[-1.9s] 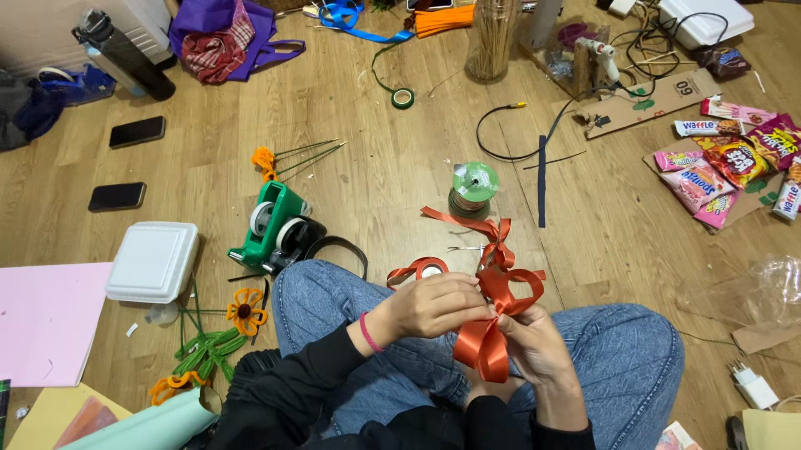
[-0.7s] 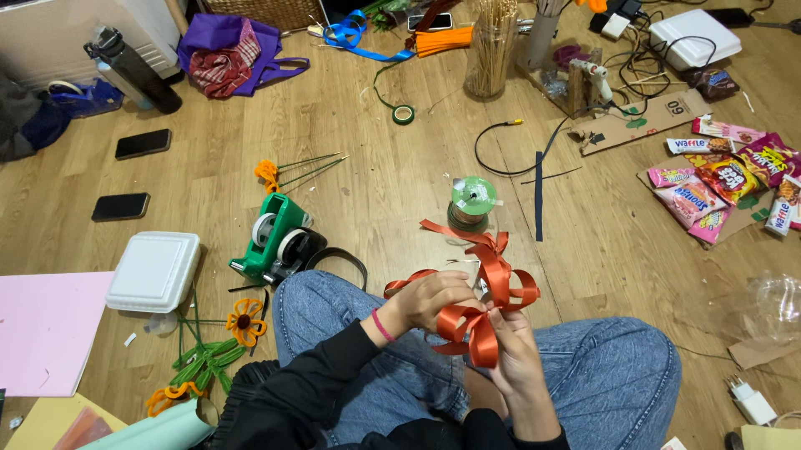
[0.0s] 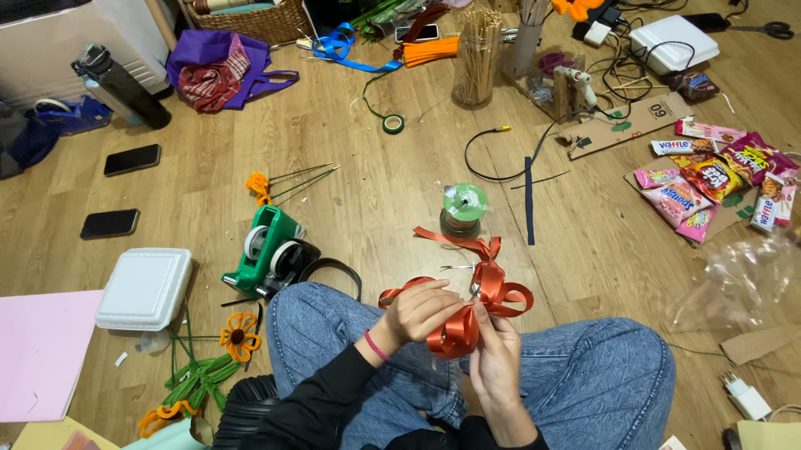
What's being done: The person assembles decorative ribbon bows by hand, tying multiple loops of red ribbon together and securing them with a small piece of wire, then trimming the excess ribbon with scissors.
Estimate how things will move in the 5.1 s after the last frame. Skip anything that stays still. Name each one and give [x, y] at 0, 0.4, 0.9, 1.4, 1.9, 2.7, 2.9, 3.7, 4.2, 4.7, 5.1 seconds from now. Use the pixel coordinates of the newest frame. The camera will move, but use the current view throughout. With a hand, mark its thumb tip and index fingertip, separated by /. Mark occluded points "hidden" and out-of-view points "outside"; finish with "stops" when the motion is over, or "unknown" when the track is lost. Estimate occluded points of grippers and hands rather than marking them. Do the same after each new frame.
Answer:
red ribbon bow: [477, 312] [476, 314] [476, 318] [478, 309] [478, 292] [528, 268] [536, 274] [493, 287] [494, 313] [492, 322] [483, 332]
silver twist-tie wire: hidden [459, 358] [468, 371] hidden hidden [441, 310] [446, 288] hidden hidden [487, 310] hidden
left hand: [453, 309]/[463, 304] [467, 308]/[468, 304] [472, 336]/[464, 314] [472, 319]/[464, 303] [459, 304]/[477, 286] [446, 326]/[446, 325] [433, 302]/[427, 295] [478, 293]/[467, 294] [485, 310]/[475, 307] [480, 318]/[491, 316] [475, 323]/[477, 324]
right hand: [479, 306]/[475, 298] [482, 308]/[475, 305] [482, 307]/[474, 306] [484, 301]/[476, 293] [489, 302]/[489, 287] [533, 265]/[528, 262] [536, 271]/[536, 264] [504, 285]/[497, 281] [499, 303]/[490, 308] [498, 320]/[485, 304] [486, 324]/[492, 328]

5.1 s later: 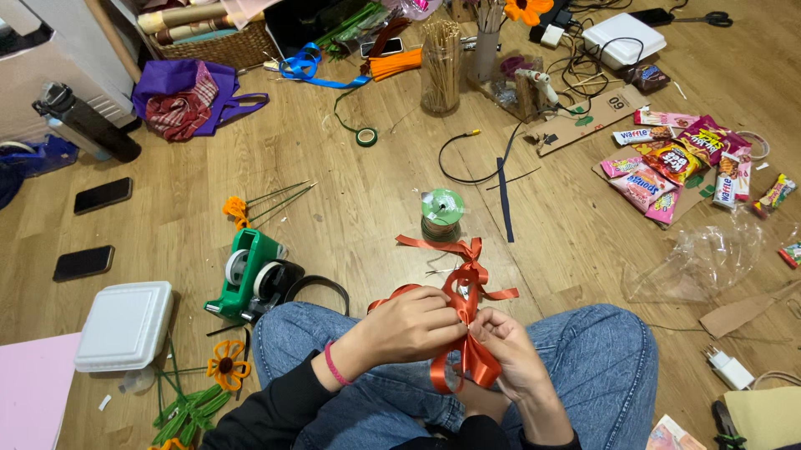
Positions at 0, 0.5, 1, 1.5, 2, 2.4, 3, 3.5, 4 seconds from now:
red ribbon bow: [467, 335] [455, 330] [445, 319] [441, 318] [441, 318] [442, 316] [438, 315] [437, 305] [429, 327]
left hand: [456, 327]/[459, 327] [457, 326]/[445, 327] [450, 327]/[443, 327] [447, 327]/[443, 321] [446, 318]/[440, 318] [445, 323]/[441, 324] [442, 322]/[432, 326] [441, 319]/[429, 324] [435, 328]/[444, 325]
right hand: [471, 326]/[477, 330] [465, 333]/[464, 324] [456, 333]/[451, 319] [452, 325]/[451, 317] [452, 322]/[450, 317] [450, 324]/[446, 316] [448, 328]/[451, 319] [444, 313]/[441, 312] [439, 325]/[437, 322]

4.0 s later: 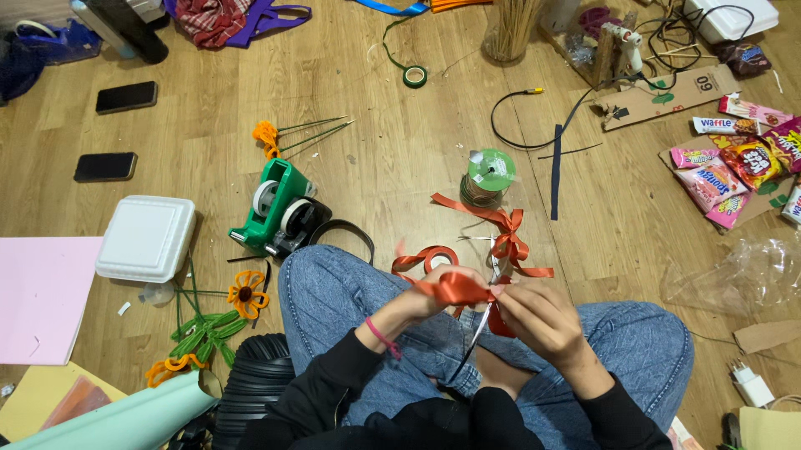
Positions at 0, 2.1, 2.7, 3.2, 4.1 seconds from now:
red ribbon bow: [478, 297] [480, 331] [486, 299] [487, 329] [544, 259]
silver twist-tie wire: [477, 335] [456, 365] [481, 336] [487, 404] [537, 337]
left hand: [481, 299]/[489, 297] [471, 347]/[486, 335] [493, 302]/[488, 302] [480, 315]/[490, 318] [487, 415]/[492, 392]
right hand: [494, 299]/[494, 296] [500, 327]/[491, 331] [501, 311]/[500, 302] [496, 326]/[495, 318] [545, 263]/[541, 260]

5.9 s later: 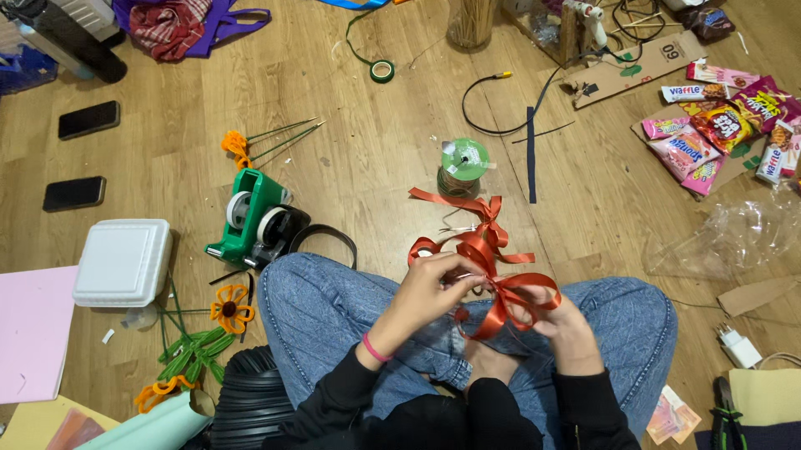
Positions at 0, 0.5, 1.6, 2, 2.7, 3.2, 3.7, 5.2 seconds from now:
red ribbon bow: [498, 288] [468, 269] [265, 205] [364, 209] [208, 297] [319, 245] [435, 195] [424, 193]
silver twist-tie wire: [514, 335] [477, 340] [313, 169] hidden hidden hidden [511, 222] [499, 210]
green and black pliers: [726, 418] [726, 418] [726, 418] [726, 418] [726, 418] [726, 418] [726, 418] [467, 271]
left hand: [486, 285]/[485, 276] [463, 274]/[460, 267] [262, 201]/[264, 205] [367, 206]/[359, 207] [213, 292]/[216, 294] [329, 237]/[321, 239] [445, 191]/[440, 191] [427, 193]/[424, 197]
right hand: [517, 281]/[504, 286] [478, 275]/[474, 267] [440, 277]/[442, 269] [373, 277]/[370, 273] [503, 290]/[498, 275] [668, 346]/[697, 360] unknown

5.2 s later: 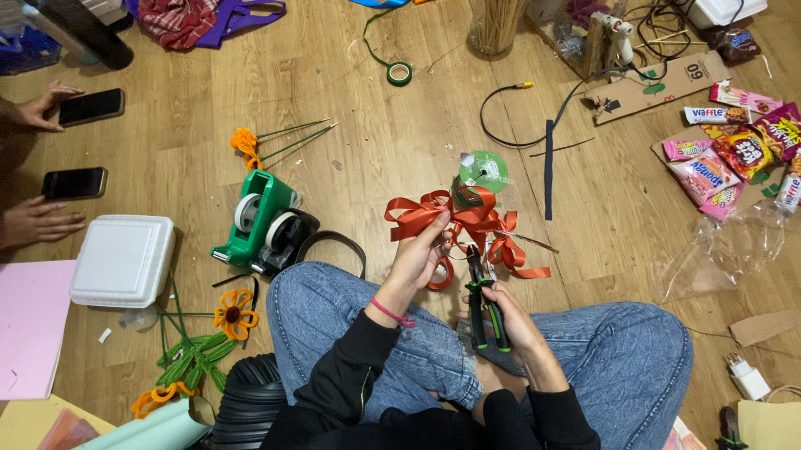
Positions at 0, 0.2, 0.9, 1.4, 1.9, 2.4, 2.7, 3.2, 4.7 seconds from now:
red ribbon bow: [443, 215] [450, 216] [452, 221] [465, 234] [469, 239] [437, 215] [430, 213] [440, 245] [420, 337]
silver twist-tie wire: [521, 238] [530, 248] [529, 255] [537, 262] [541, 265] [522, 232] [504, 235] [386, 219] [402, 271]
left hand: [447, 216]/[443, 218] [450, 218]/[447, 221] [454, 225]/[450, 231] [471, 234]/[465, 241] [478, 239]/[472, 239] [446, 212]/[443, 220] [439, 209]/[433, 207] [450, 251]/[446, 237] [398, 361]/[397, 327]
right hand: [483, 288]/[475, 293] [488, 283]/[483, 292] [493, 279]/[494, 289] [491, 278]/[490, 286] [481, 285]/[478, 295] [480, 300]/[482, 306] [470, 312]/[479, 288] [503, 275]/[532, 245] [451, 355]/[444, 317]

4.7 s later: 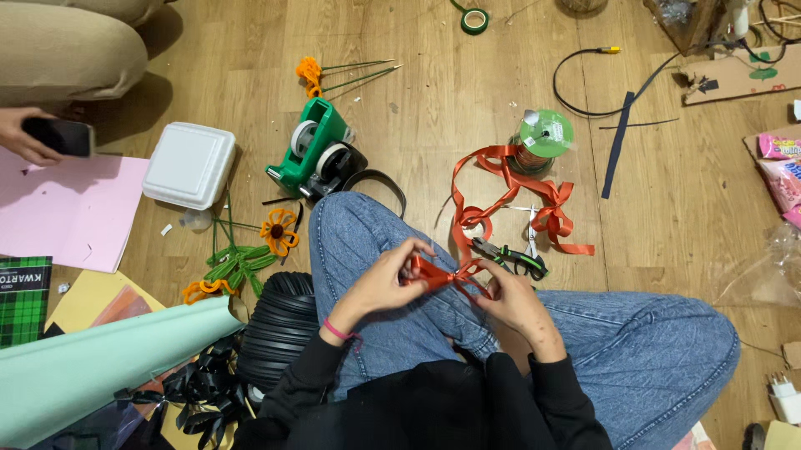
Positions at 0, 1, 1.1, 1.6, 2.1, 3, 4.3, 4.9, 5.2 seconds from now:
red ribbon bow: [451, 276] [481, 255] [483, 254] [494, 266] [502, 257] [526, 241] [529, 227] stops
silver twist-tie wire: [446, 210] [500, 238] [502, 237] [519, 239] [527, 232] [552, 225] [549, 226] [552, 221] [554, 220]
left hand: [428, 289]/[432, 259] [464, 279]/[454, 259] [463, 265]/[457, 255] [461, 271]/[467, 282] [476, 278]/[480, 266] [490, 259]/[490, 243] [491, 237]/[498, 193] [501, 247]/[498, 185] [498, 252]/[500, 188]
right hand: [477, 302]/[478, 266] [497, 286]/[522, 236] [497, 285]/[524, 235] [499, 281]/[530, 233] [509, 280]/[538, 239] [545, 272]/[574, 238] [540, 259]/[573, 236] [529, 262]/[572, 235] [529, 265]/[573, 235]

